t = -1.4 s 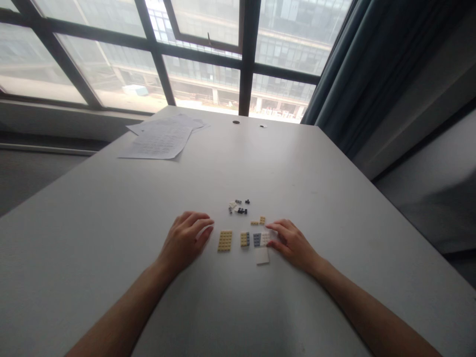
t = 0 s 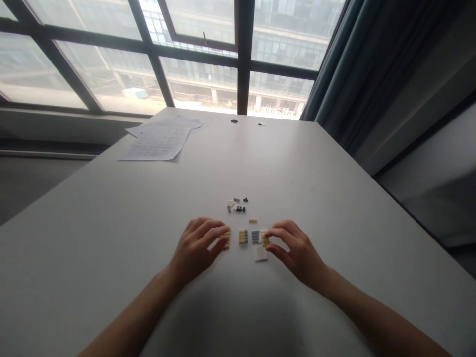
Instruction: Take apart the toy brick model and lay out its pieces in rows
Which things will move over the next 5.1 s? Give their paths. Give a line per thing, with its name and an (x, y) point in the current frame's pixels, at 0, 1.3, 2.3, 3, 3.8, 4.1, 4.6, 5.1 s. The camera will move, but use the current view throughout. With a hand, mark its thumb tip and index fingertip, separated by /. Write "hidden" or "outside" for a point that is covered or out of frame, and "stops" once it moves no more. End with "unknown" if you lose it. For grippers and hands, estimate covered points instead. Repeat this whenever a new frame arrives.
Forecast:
small wide tan plate: (266, 239) (265, 235) (237, 268) (233, 269) (228, 264) stops
narrow tan plate: (253, 221) (254, 221) (226, 270) (228, 270) hidden hidden (222, 264) (217, 266)
small black brick piece: (243, 209) (243, 209) (243, 209) (243, 209) (243, 209) (243, 209) (244, 210) (216, 255)
left hand: (225, 238)/(229, 231) (254, 220)/(254, 221) (227, 275)/(222, 271) (229, 276)/(229, 268) (225, 268)/(224, 264) (224, 267)/(225, 263) (224, 268)/(227, 258) (213, 258)/(220, 249)
right hand: (268, 246)/(265, 238) (266, 236)/(266, 230) (239, 272)/(239, 269) (235, 273)/(234, 266) (257, 235)/(255, 228) (254, 214)/(252, 208) (247, 210)/(245, 211) (221, 256)/(220, 261)

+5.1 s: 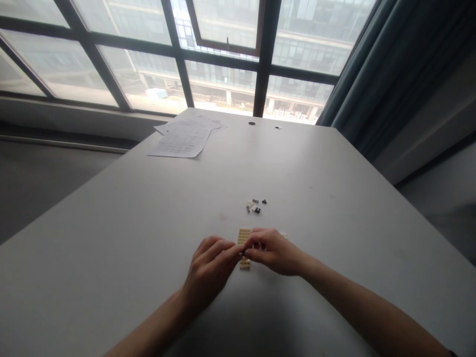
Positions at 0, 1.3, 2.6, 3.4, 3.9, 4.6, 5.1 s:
small black brick piece: (243, 252) (236, 245) (269, 282) (266, 265) (284, 244) (276, 221) (274, 224)
small black brick piece: (264, 201) (277, 204) (274, 282) (270, 265) (287, 246) (279, 222) (278, 223)
left hand: (237, 254)/(245, 247) (234, 248)/(237, 242) (248, 258)/(249, 255) stops
right hand: (245, 254)/(244, 258) (280, 202)/(275, 206) (274, 286)/(273, 282) (269, 268)/(266, 267) (284, 247)/(282, 244) (277, 224)/(276, 223) (276, 226)/(273, 224)

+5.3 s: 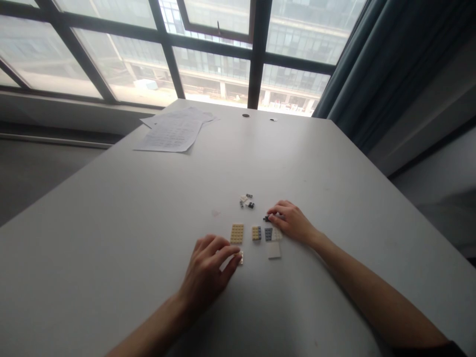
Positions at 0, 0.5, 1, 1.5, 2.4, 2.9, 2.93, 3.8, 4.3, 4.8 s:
chunky black brick: (251, 205) (251, 205) (251, 205) (251, 205) (251, 205) (251, 205) (251, 205) (251, 205) (265, 207) (267, 212)
right hand: (271, 217)/(268, 217) (271, 217)/(268, 219) (269, 217)/(264, 219) (269, 219)/(266, 218) (266, 221)/(264, 220) (271, 219)/(270, 220) (271, 220)/(270, 221) (260, 208)/(257, 200) (266, 211)/(264, 208) (270, 214)/(267, 211)

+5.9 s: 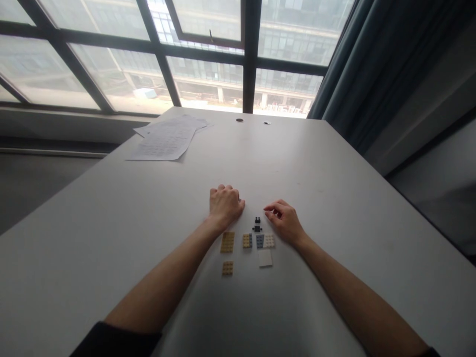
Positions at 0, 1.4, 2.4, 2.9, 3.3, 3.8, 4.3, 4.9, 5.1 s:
narrow gray plate: hidden (213, 218) (214, 219) (213, 218) (220, 222) (261, 282) (261, 283) stops
narrow gray plate: hidden (225, 214) (228, 215) (230, 212) (287, 240) (288, 274) (275, 285) (266, 286) (266, 286)
left hand: (244, 199)/(239, 200) (214, 221)/(215, 216) (215, 223)/(215, 217) (215, 223)/(215, 217) (221, 227)/(221, 220) (261, 287)/(259, 283) (260, 290)/(262, 284) (263, 293)/(263, 284) (264, 291)/(264, 284)
right hand: (267, 212)/(264, 212) (225, 217)/(226, 215) (233, 212)/(233, 214) (234, 216)/(230, 211) (295, 244)/(284, 240) (298, 280)/(284, 266) (281, 290)/(275, 282) (273, 289)/(266, 282) (276, 286)/(270, 279)

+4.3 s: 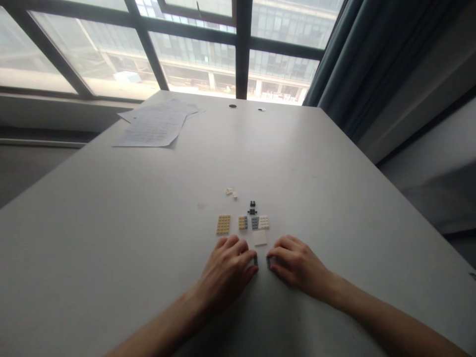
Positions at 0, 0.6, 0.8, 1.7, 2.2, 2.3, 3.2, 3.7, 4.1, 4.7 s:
narrow gray plate: (256, 261) (256, 263) (257, 263) (243, 240) stops
narrow gray plate: (269, 262) (260, 263) (260, 263) (246, 240) stops
small white brick: (235, 196) (235, 196) (235, 196) (235, 196) (235, 196) (235, 196) (232, 195) (264, 204) (263, 211) (263, 212)
left hand: (255, 267)/(257, 262) (257, 269)/(258, 261) (259, 267)/(258, 262) (247, 243)/(247, 238) (248, 246)/(251, 239) (249, 247)/(251, 237) (223, 193)/(227, 190) stops
right hand: (274, 266)/(269, 259) (267, 266)/(260, 259) (269, 262)/(264, 256) (271, 258)/(267, 255) (270, 258)/(267, 255) (271, 257)/(267, 253) (237, 197)/(230, 197) (267, 204)/(264, 204) (267, 211)/(265, 212) (267, 213)/(263, 212)

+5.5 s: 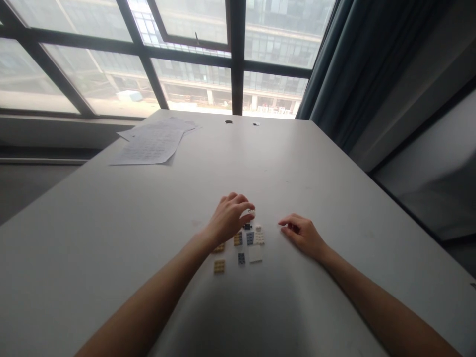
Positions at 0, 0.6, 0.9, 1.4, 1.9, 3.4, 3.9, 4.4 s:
small white brick: (259, 227) (259, 227) (259, 227) (259, 227) (259, 227) (259, 225) (268, 226) (311, 225)
small white clip piece: (254, 212) (259, 218) (258, 219) (258, 220) (258, 220) (258, 217) (267, 218) (310, 218)
left hand: (253, 216)/(254, 211) (236, 206)/(235, 203) (191, 228)/(191, 225) (187, 229)/(188, 227) (186, 228)/(187, 226) (245, 246)/(254, 227) (247, 247)/(257, 226) (292, 245)/(294, 225)
right hand: (283, 227)/(278, 225) (270, 219)/(265, 215) (263, 218)/(260, 218) (267, 215)/(263, 212) (271, 211)/(268, 211) (266, 230)/(254, 228) (276, 230)/(264, 227) (321, 228)/(310, 224)

